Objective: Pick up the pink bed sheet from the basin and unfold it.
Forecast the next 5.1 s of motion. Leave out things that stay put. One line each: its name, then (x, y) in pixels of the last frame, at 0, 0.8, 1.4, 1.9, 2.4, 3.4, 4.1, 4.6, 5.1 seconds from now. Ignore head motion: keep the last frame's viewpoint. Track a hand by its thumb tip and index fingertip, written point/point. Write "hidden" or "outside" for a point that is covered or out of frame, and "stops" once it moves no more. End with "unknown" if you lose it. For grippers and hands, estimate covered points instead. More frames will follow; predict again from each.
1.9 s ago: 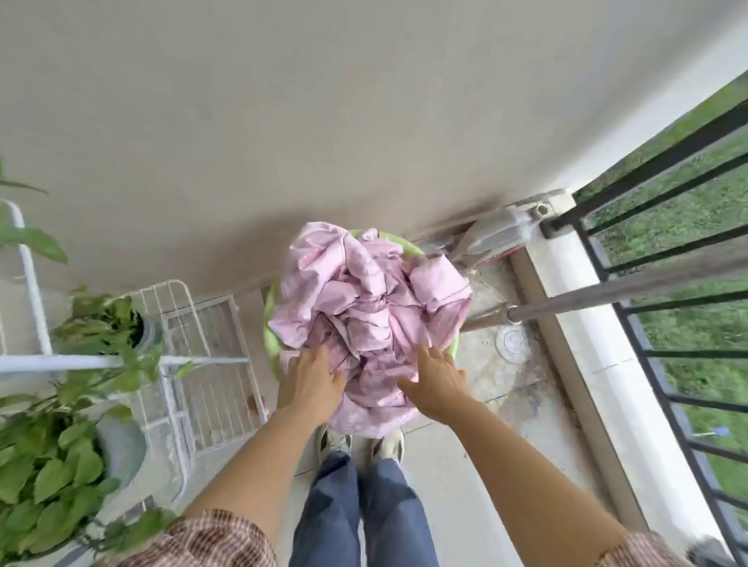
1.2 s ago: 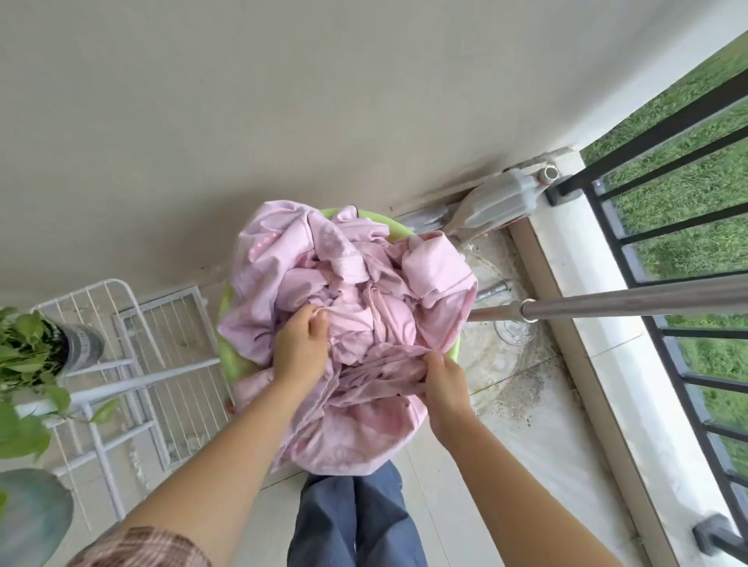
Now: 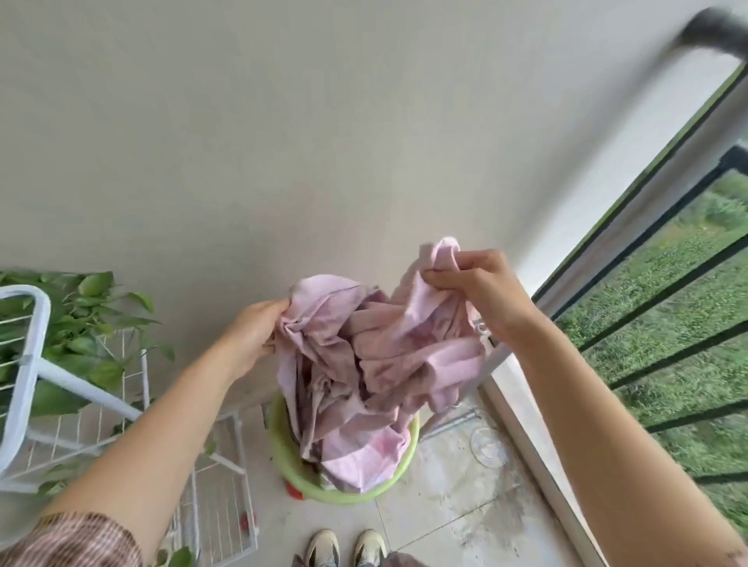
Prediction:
pink patterned bed sheet: (374, 362) (343, 421) (361, 395) (341, 402) (332, 373) (345, 291) (391, 283) (337, 221) (369, 129)
left hand: (292, 299)/(301, 313) (320, 372)/(330, 368) (369, 399)/(372, 399) (314, 383)/(309, 368) (300, 305)/(316, 297) outside (297, 142)/(301, 133) (303, 79)/(341, 67) (311, 69)/(314, 66)
right hand: (424, 276)/(435, 288) (414, 402)/(408, 406) (461, 367)/(453, 362) (361, 397)/(365, 361) (403, 367)/(391, 366) (438, 62)/(419, 18) (492, 78)/(459, 46) (405, 81)/(375, 78) outside

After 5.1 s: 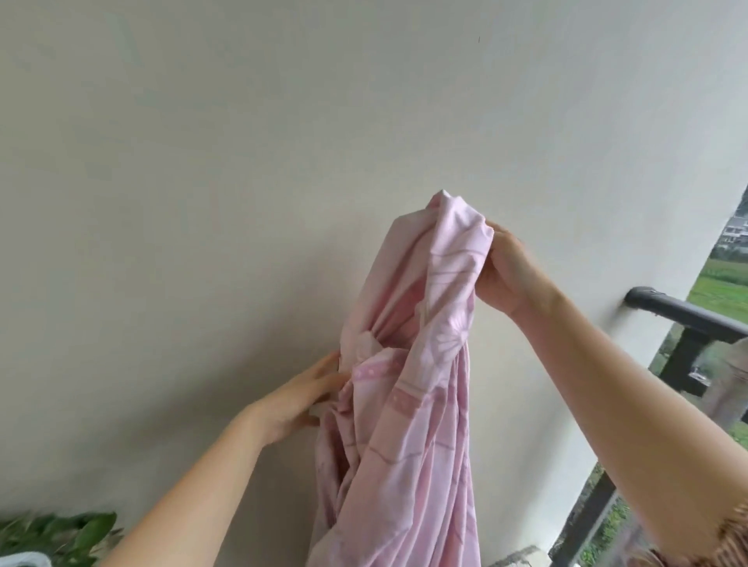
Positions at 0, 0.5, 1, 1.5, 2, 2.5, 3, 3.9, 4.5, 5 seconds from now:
pink patterned bed sheet: (403, 403) (402, 435) (360, 454) (342, 560) outside outside (385, 492) outside hidden hidden
left hand: (365, 371)/(359, 350) (292, 341)/(282, 378) (207, 169)/(226, 200) (280, 292)/(310, 316) (266, 472)/(271, 508) (387, 532)/(373, 515) (377, 232)/(393, 255) (476, 406)/(463, 402) outside/(658, 361) outside
right hand: (455, 236)/(440, 225) (565, 253)/(556, 244) (561, 304)/(549, 297) (446, 430)/(444, 441) (523, 478)/(507, 472) (550, 403)/(548, 385) (451, 344)/(446, 323) outside unknown

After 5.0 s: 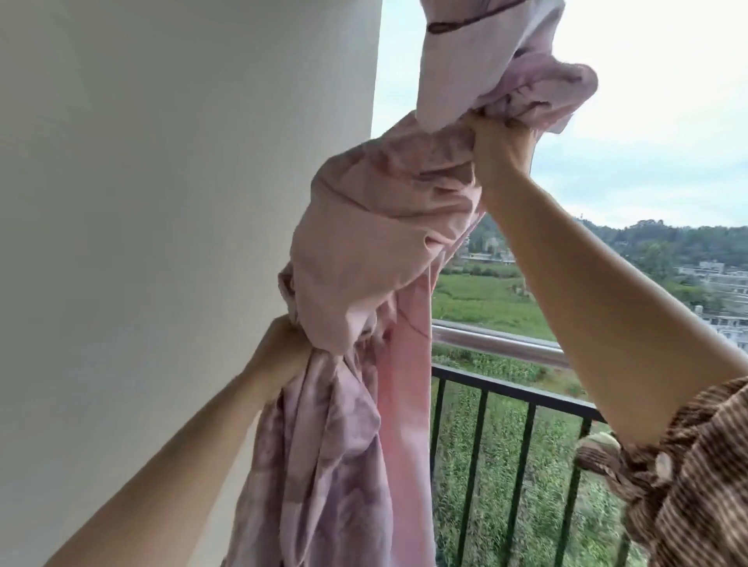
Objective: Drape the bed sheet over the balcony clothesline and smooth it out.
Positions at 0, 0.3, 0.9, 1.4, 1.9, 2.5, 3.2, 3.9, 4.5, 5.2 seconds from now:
pink patterned bed sheet: (362, 339) (478, 304) (509, 439) (487, 500) (488, 485) (596, 542) outside outside outside outside
left hand: (319, 329)/(326, 343) (488, 159)/(484, 149) (491, 283)/(490, 291) (442, 389)/(435, 388) (483, 278)/(485, 294) (710, 366)/(735, 364) outside (701, 329)/outside (691, 310)/(727, 309) outside
right hand: (468, 125)/(471, 125) (534, 186)/(535, 164) (550, 314)/(540, 315) (481, 362)/(449, 344) (539, 284)/(529, 276) outside outside outside/(720, 368) (730, 336)/(710, 330) outside

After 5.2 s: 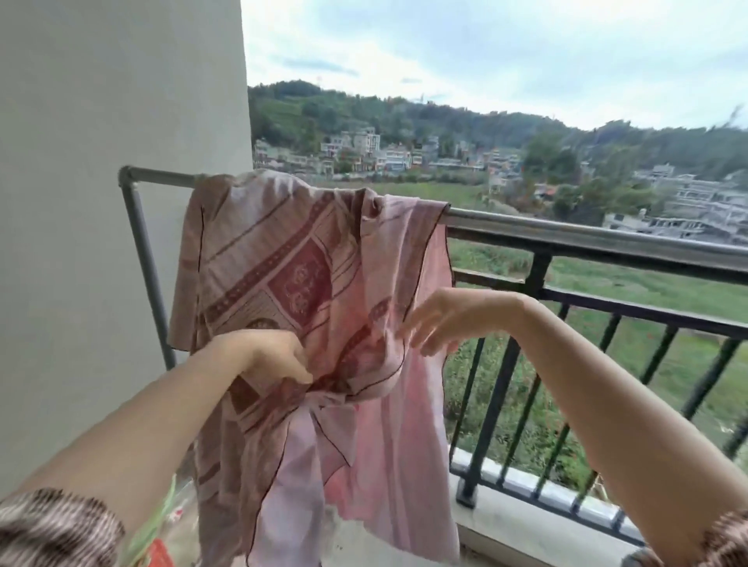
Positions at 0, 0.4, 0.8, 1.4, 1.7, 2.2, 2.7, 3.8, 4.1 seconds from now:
pink patterned bed sheet: (321, 357) (317, 329) (326, 317) (407, 315) (392, 340) (386, 346) (317, 292) (268, 271) (257, 256)
left hand: (318, 382)/(301, 384) (407, 285)/(374, 287) (400, 244)/(386, 264) (739, 357)/(715, 374) (597, 400)/(599, 405) (287, 230)/(298, 225) (206, 204)/(210, 220) (174, 185)/(195, 208) (166, 136)/(183, 158)
right hand: (424, 352)/(399, 343) (419, 215)/(415, 226) (423, 191)/(427, 192) outside (694, 231)/(717, 199) (382, 237)/(378, 220) (253, 175)/(270, 168) (216, 168)/(231, 167) (230, 154)/(231, 158)

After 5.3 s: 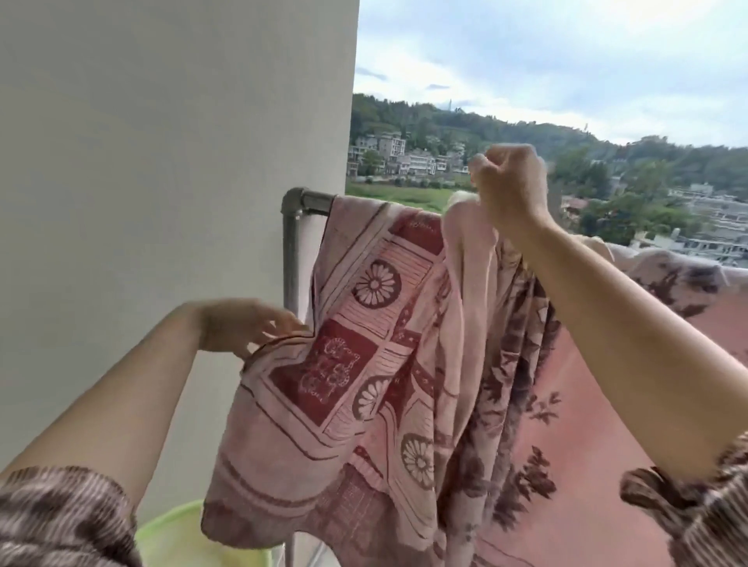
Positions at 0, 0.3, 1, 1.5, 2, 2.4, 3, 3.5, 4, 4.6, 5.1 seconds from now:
pink patterned bed sheet: (491, 392) (523, 408) (528, 425) (505, 353) (555, 390) (592, 368) (577, 372) (619, 441) (676, 474) outside outside
left hand: (292, 345)/(308, 348) (373, 226)/(356, 235) (289, 281)/(284, 300) (261, 347)/(239, 342) (507, 291)/(444, 258) (471, 177)/(475, 192) (536, 233)/(500, 245) (608, 270)/(609, 242) outside outside outside
right hand: (480, 163)/(474, 183) (446, 220)/(443, 213) (530, 242)/(529, 261) (529, 104)/(514, 117) (495, 236)/(497, 230) (625, 206)/(636, 233) (629, 262)/(640, 279) (732, 301)/(727, 301) outside outside outside

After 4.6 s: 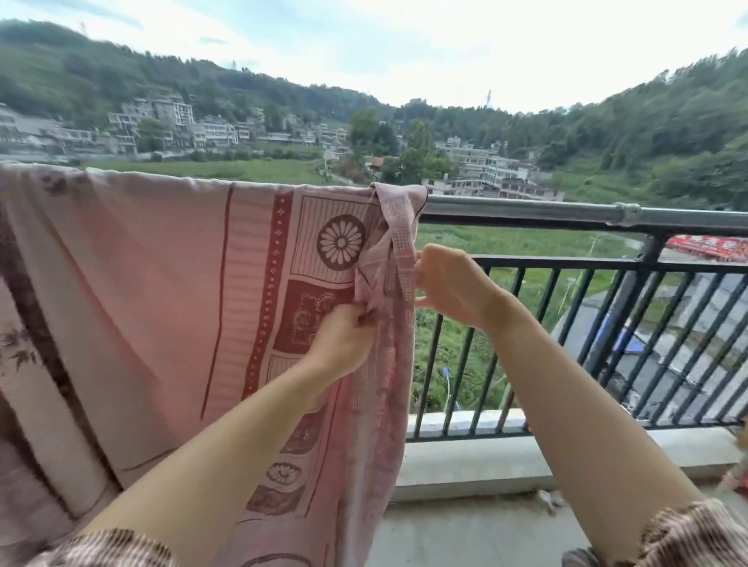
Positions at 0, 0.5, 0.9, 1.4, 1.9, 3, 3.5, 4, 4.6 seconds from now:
pink patterned bed sheet: (175, 351) (187, 316) (310, 358) (355, 357) (361, 363) (663, 341) (587, 380) (586, 373) (595, 332)
left hand: (385, 313)/(390, 317) (397, 279)/(366, 212) (483, 160)/(472, 152) (526, 260)/(503, 241) (579, 222)/(545, 212) outside outside outside/(744, 252) (716, 231)/(707, 204)
right hand: (405, 263)/(385, 281) (387, 224)/(388, 233) (480, 238)/(493, 260) (507, 260)/(492, 249) (506, 244)/(490, 246) (740, 234)/(716, 241) (645, 331)/(652, 330) (629, 307)/(624, 309) outside

